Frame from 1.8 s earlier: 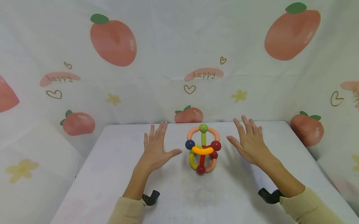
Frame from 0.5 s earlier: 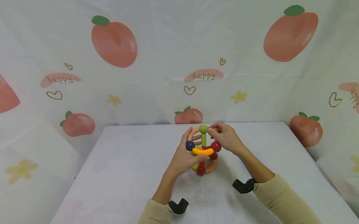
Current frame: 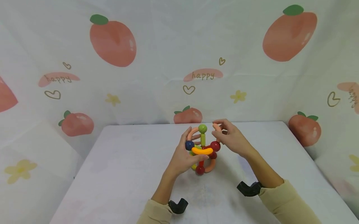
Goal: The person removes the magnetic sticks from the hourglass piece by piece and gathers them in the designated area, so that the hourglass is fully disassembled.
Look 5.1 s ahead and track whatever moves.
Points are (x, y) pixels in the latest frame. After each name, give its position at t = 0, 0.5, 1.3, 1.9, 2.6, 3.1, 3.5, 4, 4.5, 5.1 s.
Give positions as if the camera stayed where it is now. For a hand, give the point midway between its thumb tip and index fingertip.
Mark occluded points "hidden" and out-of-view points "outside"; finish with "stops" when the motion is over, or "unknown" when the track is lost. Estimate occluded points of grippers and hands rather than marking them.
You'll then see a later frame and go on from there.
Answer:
pink curved magnetic stick: (218, 129) (221, 131) (252, 151) (255, 153) (260, 158) stops
red magnetic ball: (215, 146) (215, 146) (215, 146) (215, 146) (214, 146) (216, 148) (217, 145) (226, 138) (238, 132) (222, 129)
right hand: (212, 128) (217, 129) (248, 151) (237, 151) (208, 151) (211, 152) (211, 148) (221, 139) (235, 132) (221, 129)

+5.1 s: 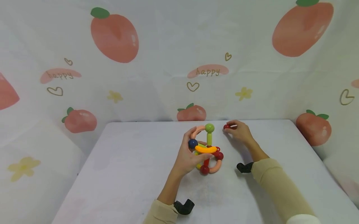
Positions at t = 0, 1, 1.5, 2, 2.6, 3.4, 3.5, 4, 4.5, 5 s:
green magnetic ball: (210, 128) (211, 129) (211, 129) (212, 130) (216, 130) (238, 124) (238, 128) stops
right hand: (226, 128) (205, 131) (204, 132) (205, 132) (208, 133) (234, 123) (236, 126) (232, 125) (212, 152) (212, 146)

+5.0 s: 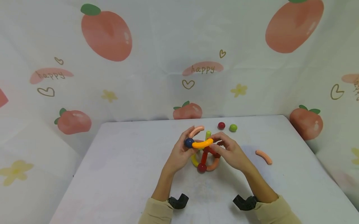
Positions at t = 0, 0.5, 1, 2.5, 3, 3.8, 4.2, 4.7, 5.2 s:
orange curved magnetic stick: (203, 144) (203, 144) (225, 134) hidden hidden (250, 161) stops
pink curved magnetic stick: (196, 131) (196, 131) (196, 131) (200, 132) (209, 127) (230, 122) (278, 145) (279, 151) (279, 152)
blue magnetic ball: (189, 142) (190, 142) (189, 142) (190, 142) (197, 135) (194, 138) (185, 125) (196, 127) (196, 124)
left hand: (195, 138) (195, 137) (196, 137) (195, 139) (195, 139) (196, 139) (186, 125) (194, 128) (187, 125)
right hand: (209, 144) (205, 144) (228, 136) (202, 132) (209, 128) (233, 122) (282, 145) (283, 153) unknown

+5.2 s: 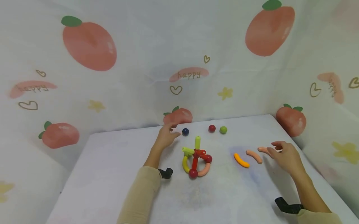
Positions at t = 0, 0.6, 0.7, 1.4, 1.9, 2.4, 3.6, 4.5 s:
short green magnetic stick: (188, 151) (188, 150) (188, 150) (165, 142) (126, 162) (127, 165) stops
short red magnetic stick: (202, 152) (202, 152) (202, 153) (203, 153) (203, 152) (203, 153) (145, 150) (133, 154)
left hand: (177, 130) (186, 151) (187, 151) (164, 143) (126, 162) (162, 149) (144, 146) (170, 137)

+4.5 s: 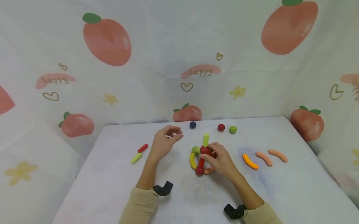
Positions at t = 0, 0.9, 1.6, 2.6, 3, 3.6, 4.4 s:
short green magnetic stick: (206, 140) (180, 130) (133, 149) (131, 152) stops
red magnetic ball: (204, 151) (204, 150) (204, 150) (204, 151) (206, 149) (223, 135) (223, 133)
left hand: (179, 133) (179, 126) (131, 150) (200, 152) (201, 153) (200, 154) (198, 153)
right hand: (200, 153) (200, 152) (201, 153) (199, 154) (201, 150) (221, 135) (205, 157)

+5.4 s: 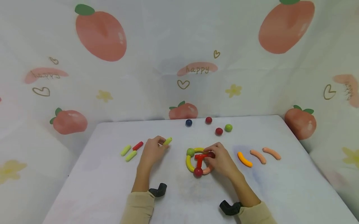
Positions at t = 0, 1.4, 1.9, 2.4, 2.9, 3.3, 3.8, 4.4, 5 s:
short green magnetic stick: (168, 142) (153, 148) stops
short red magnetic stick: (201, 156) (203, 152) (204, 152) (162, 140) (152, 140) stops
short red magnetic stick: (199, 164) (199, 164) (199, 164) (199, 164) (199, 164) (199, 164) (200, 159) (153, 143) (146, 157)
left hand: (166, 144) (199, 160) (199, 151) (159, 140) (147, 140) (185, 150) (200, 159) (152, 142) (141, 158)
right hand: (204, 157) (207, 154) (207, 154) (207, 154) (207, 154) (206, 162) (198, 175) (198, 173) (200, 170)

